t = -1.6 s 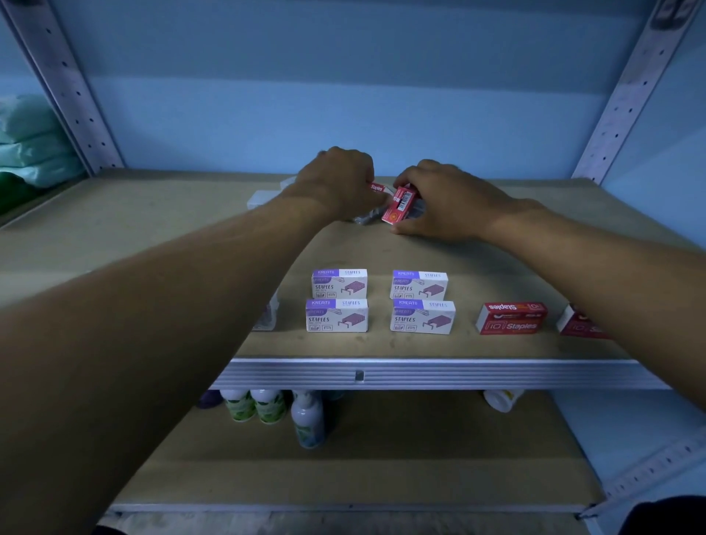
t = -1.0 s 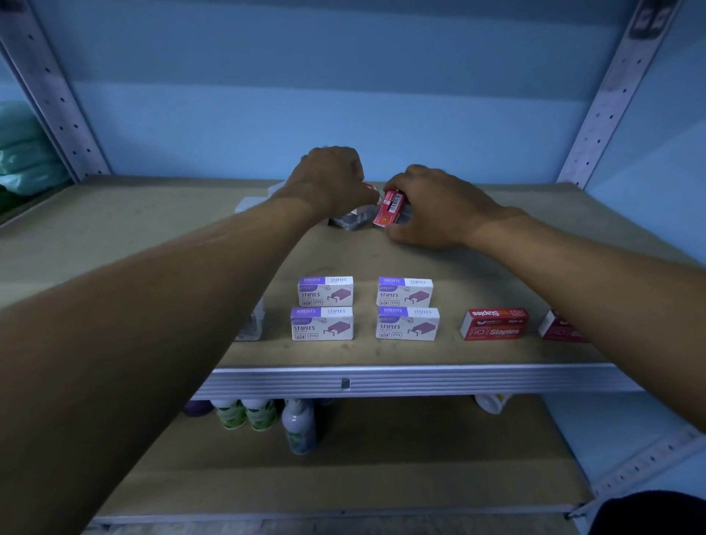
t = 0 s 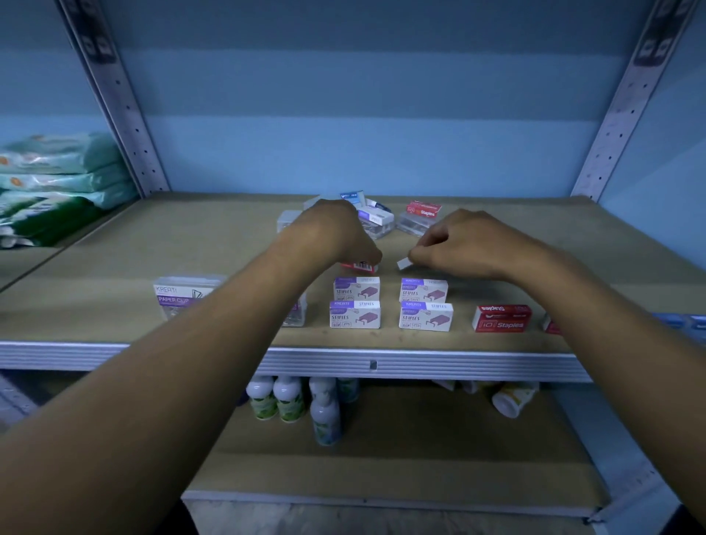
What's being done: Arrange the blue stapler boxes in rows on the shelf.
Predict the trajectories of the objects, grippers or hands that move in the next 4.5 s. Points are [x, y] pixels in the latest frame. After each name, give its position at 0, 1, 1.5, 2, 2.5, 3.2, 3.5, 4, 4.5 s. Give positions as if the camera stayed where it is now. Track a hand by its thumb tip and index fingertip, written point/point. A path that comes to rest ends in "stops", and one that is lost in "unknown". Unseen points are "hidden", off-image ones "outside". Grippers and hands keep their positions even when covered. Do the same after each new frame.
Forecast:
red staples box: [362, 266] [365, 263] [371, 264] [366, 269] [393, 257] [492, 280] [497, 288] stops
red staples box: [406, 263] [416, 263] [414, 264] [412, 264] [452, 262] [539, 282] [544, 293] stops
left hand: [377, 255]/[351, 245] [355, 263]/[361, 255] [362, 266]/[367, 255] [366, 266]/[370, 258] [402, 258]/[403, 245] [505, 287]/[508, 271] [510, 294]/[513, 280] [519, 286]/[509, 277] [464, 233]/[436, 243]
right hand: [407, 252]/[414, 259] [418, 266]/[415, 255] [418, 266]/[409, 255] [418, 261]/[408, 252] [463, 259]/[450, 249] [556, 278]/[542, 269] [558, 289]/[546, 281] [547, 281]/[543, 282] [492, 255]/[484, 259]

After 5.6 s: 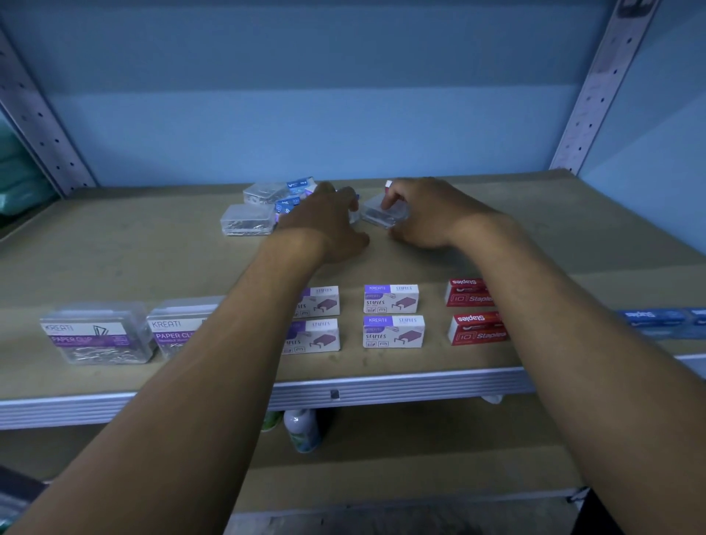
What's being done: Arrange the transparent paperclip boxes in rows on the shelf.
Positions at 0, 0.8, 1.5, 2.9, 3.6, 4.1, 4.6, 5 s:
transparent paperclip box: [353, 214] [362, 224] [371, 234] [373, 250] [260, 245] [178, 255] [120, 285] [121, 288]
transparent paperclip box: [383, 213] [390, 232] [420, 235] [428, 239] [354, 241] [308, 253] [244, 272] [236, 274]
red staples box: [388, 188] [390, 208] [303, 221] stops
left hand: [368, 233]/[358, 203] [382, 238]/[371, 212] [383, 245]/[365, 217] [401, 244]/[380, 224] [283, 236]/[293, 209] [199, 244]/[210, 219] [147, 273]/[164, 247] [149, 277]/[168, 251]
right hand: [391, 230]/[383, 207] [405, 242]/[406, 227] [438, 228]/[429, 230] [424, 216]/[427, 225] [359, 237]/[358, 225] [303, 242]/[301, 230] [231, 266]/[226, 252] [221, 268]/[222, 258]

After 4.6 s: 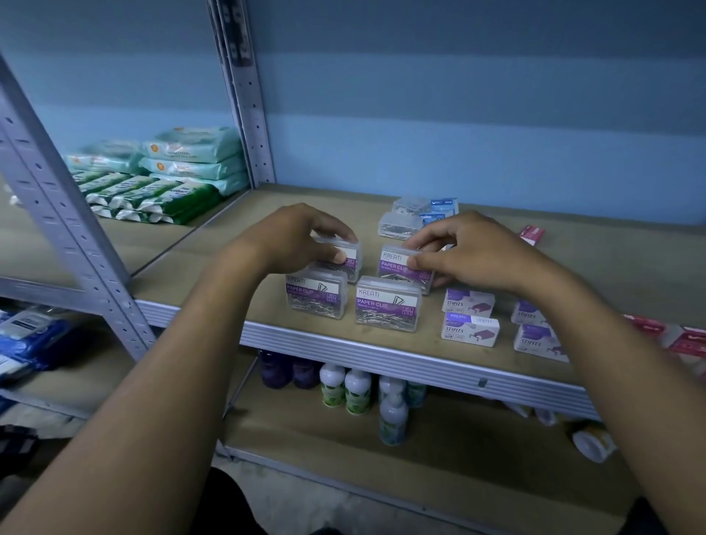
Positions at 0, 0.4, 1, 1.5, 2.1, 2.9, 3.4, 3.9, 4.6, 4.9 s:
purple and white staples box: hidden hidden [445, 240] [460, 239] [457, 246] [452, 254] [463, 256] [453, 259] [459, 265] [456, 270]
purple and white staples box: hidden hidden [480, 242] [480, 242] [482, 240] [489, 250] [534, 254] [526, 267] [518, 274] [519, 278]
left hand: [344, 253]/[355, 237] [345, 257]/[358, 240] [409, 224]/[406, 210] [466, 244]/[455, 237] [464, 248]/[457, 238] [447, 260]/[455, 245] [460, 255]/[462, 251] [452, 243]/[459, 251] [465, 262]/[474, 257] [462, 265]/[473, 260]
right hand: [407, 260]/[403, 249] [401, 260]/[398, 253] [500, 240]/[477, 243] [524, 251]/[505, 250] [481, 253]/[467, 225] [483, 262]/[479, 226] [540, 272]/[507, 218] [542, 278]/[495, 225] [518, 280]/[505, 262] [534, 268]/[512, 266]

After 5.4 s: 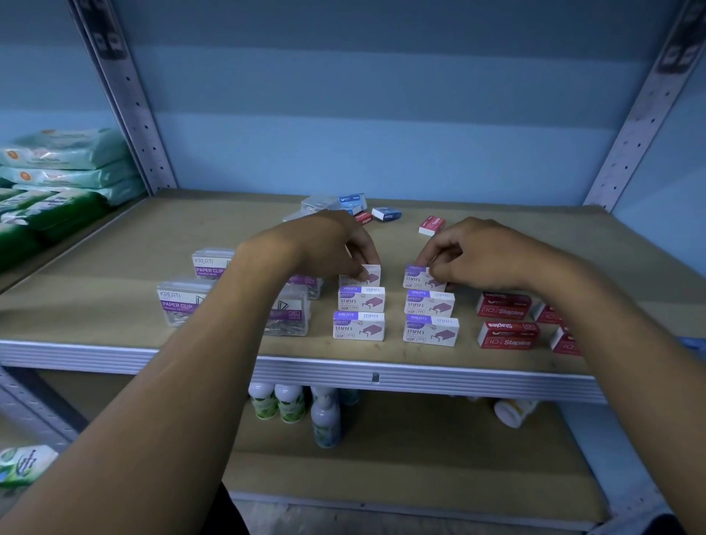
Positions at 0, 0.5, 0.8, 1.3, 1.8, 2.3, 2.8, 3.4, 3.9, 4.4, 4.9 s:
blue staples box: hidden hidden hidden [340, 218] [345, 218] [343, 225] [343, 226] [359, 244] [372, 256] stops
blue staples box: [386, 214] [386, 214] [386, 214] [386, 214] [385, 212] [385, 217] [382, 230] [394, 240] [405, 256] [417, 236] [410, 252]
left hand: [368, 272]/[376, 263] [373, 274]/[383, 267] [373, 250]/[377, 254] [345, 230]/[341, 208] [353, 229]/[350, 203] [350, 244]/[350, 213] [338, 231]/[351, 217] [354, 249]/[358, 232] [367, 265]/[372, 245] [372, 258]/[377, 239] [368, 253]/[378, 242]
right hand: [438, 269]/[418, 270] [435, 274]/[419, 273] [440, 247]/[419, 254] [413, 230]/[389, 211] [387, 226]/[373, 195] [389, 227]/[372, 214] [395, 233]/[376, 225] [403, 240]/[390, 239] [412, 243]/[396, 248] [420, 238]/[401, 234] [410, 248]/[388, 219]

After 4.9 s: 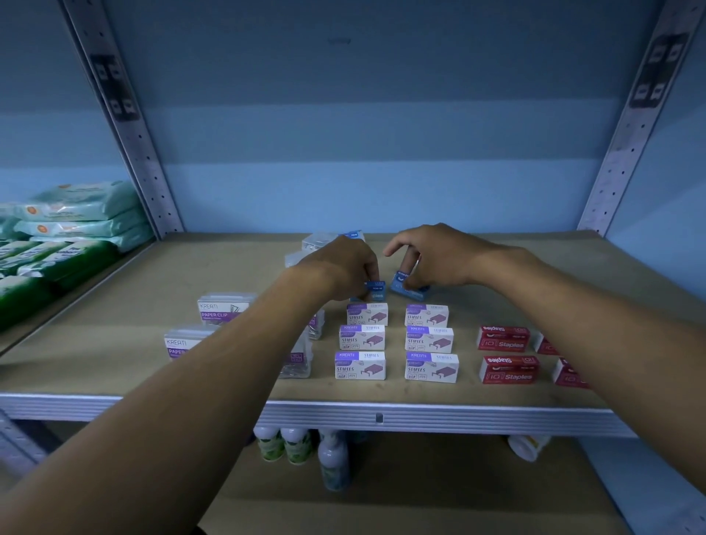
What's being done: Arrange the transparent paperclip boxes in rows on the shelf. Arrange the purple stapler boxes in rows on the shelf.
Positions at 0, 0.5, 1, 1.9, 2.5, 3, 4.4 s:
blue staples box: [374, 291] [381, 287] [479, 279] [622, 338] [625, 346] stops
blue staples box: [408, 287] [419, 285] [532, 284] [702, 347] [705, 354] [694, 354] [694, 354]
red staples box: hidden hidden hidden [463, 262] [463, 262] hidden [426, 254]
left hand: [367, 290]/[377, 278] [381, 290]/[387, 276] [488, 284]/[492, 269] [646, 349]/[644, 328] [656, 336]/[635, 325] [532, 290]/[505, 294] [367, 258]/[369, 254]
right hand: [408, 283]/[385, 256] [416, 283]/[405, 275] [531, 282]/[514, 272] [699, 345]/[678, 332] [698, 336]/[684, 326] [595, 302]/[579, 304] [442, 262]/[410, 257]

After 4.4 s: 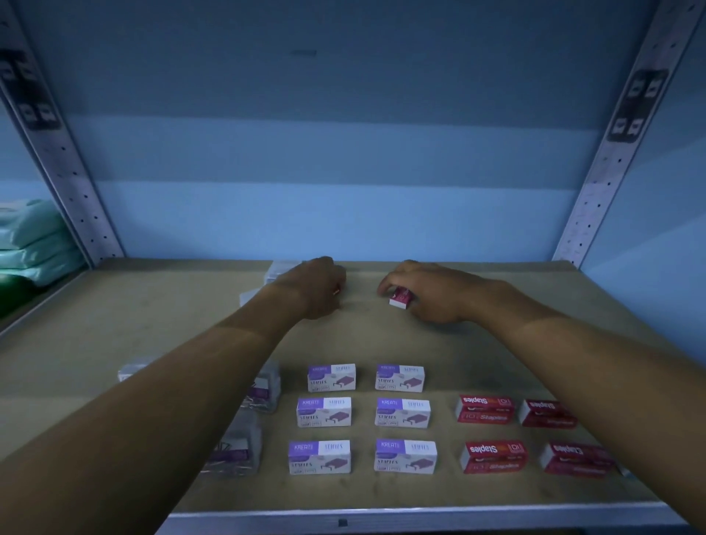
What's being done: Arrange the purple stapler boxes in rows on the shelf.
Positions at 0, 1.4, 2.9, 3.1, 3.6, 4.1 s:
red staples box: hidden [346, 336] [389, 332] [424, 342] [456, 365] [461, 368]
red staples box: [400, 297] [409, 334] [450, 328] [482, 335] [523, 368] [528, 377]
left hand: [335, 297]/[337, 291] [345, 346]/[366, 316] [396, 328]/[414, 321] [432, 335]/[451, 329] [469, 357]/[483, 351] [474, 364]/[486, 357]
right hand: [417, 302]/[383, 295] [408, 343]/[397, 327] [450, 314]/[431, 317] [482, 323]/[464, 322] [521, 356]/[500, 351] [524, 369]/[507, 365]

